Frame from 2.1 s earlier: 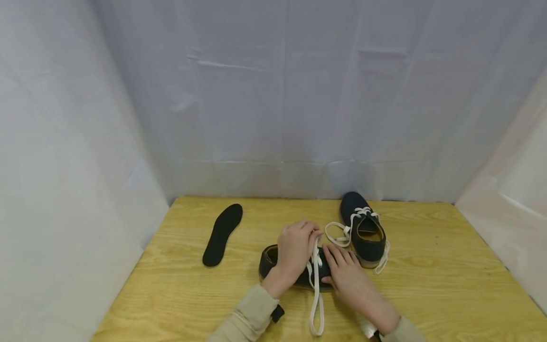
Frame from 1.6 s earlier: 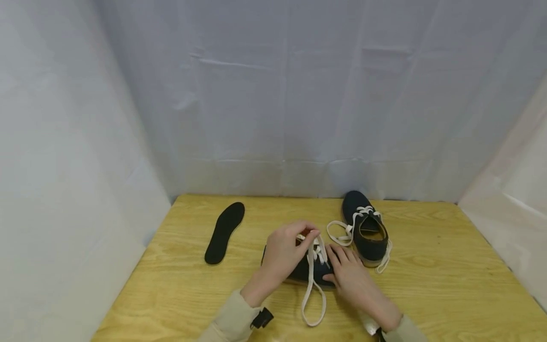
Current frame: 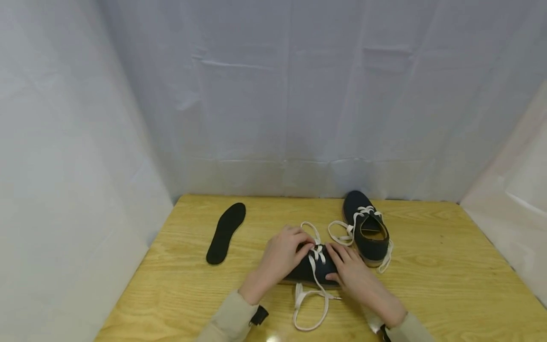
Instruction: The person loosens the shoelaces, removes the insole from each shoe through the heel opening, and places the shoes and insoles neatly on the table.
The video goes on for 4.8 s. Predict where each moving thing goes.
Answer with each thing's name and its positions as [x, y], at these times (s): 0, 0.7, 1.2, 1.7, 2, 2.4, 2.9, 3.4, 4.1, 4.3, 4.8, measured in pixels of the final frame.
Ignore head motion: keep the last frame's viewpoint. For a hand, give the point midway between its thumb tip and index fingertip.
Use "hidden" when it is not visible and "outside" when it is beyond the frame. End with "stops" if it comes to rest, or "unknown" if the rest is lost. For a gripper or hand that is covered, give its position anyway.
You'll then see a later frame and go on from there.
left hand: [307, 243] [299, 230] [287, 239] [282, 253] [280, 253] [279, 254] [280, 255] [286, 252] [288, 249] [289, 245] [289, 236]

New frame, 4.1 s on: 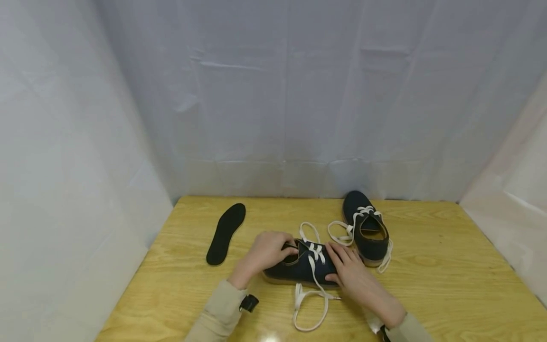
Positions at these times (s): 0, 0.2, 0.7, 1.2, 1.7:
left hand: [289, 249] [289, 245] [289, 236] [288, 235] [271, 230]

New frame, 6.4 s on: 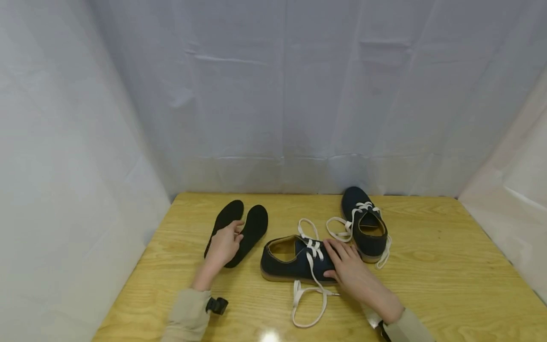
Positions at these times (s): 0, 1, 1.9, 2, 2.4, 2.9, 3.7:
black insole: [247, 237] [255, 241] [251, 235] [249, 233] [248, 231] [251, 230] [250, 224]
left hand: [237, 227] [255, 249] [251, 247] [249, 246] [248, 244] [250, 243] [281, 223]

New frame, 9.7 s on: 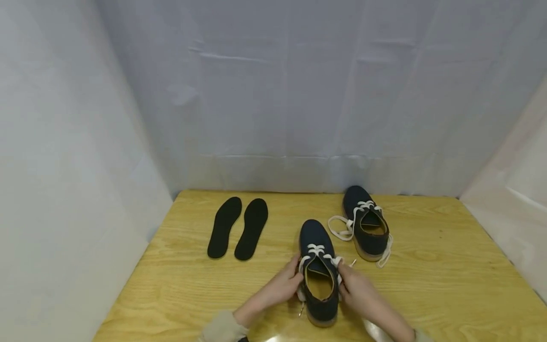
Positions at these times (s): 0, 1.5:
navy sneaker with white laces: [319, 270] [328, 250]
left hand: [295, 256] [304, 237]

